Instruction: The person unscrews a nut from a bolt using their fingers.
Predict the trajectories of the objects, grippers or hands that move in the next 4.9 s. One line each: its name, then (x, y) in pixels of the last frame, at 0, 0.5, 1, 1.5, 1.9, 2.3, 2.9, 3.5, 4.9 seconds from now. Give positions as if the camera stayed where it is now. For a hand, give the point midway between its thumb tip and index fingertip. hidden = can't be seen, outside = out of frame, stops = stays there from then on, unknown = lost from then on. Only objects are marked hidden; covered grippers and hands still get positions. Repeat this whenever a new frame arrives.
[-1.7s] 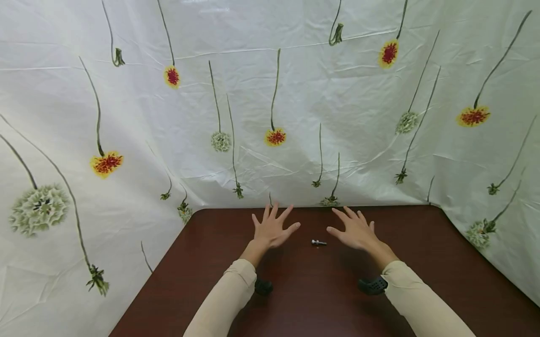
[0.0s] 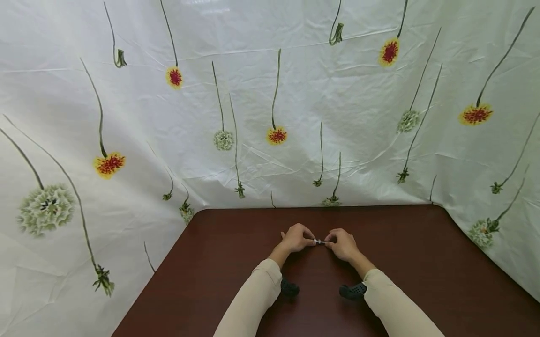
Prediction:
silver metal bolt: (321, 242) (322, 232) (322, 227) (321, 216) (319, 214) (321, 213) (320, 214) (320, 215) (314, 215)
small silver nut: (319, 242) (320, 231) (321, 226) (320, 215) (320, 214) (317, 213) stops
left hand: (305, 240) (306, 232) (308, 225) (308, 215) (308, 214) (305, 214) (305, 215) stops
right hand: (315, 243) (316, 233) (316, 226) (317, 215) (311, 212) (308, 213) stops

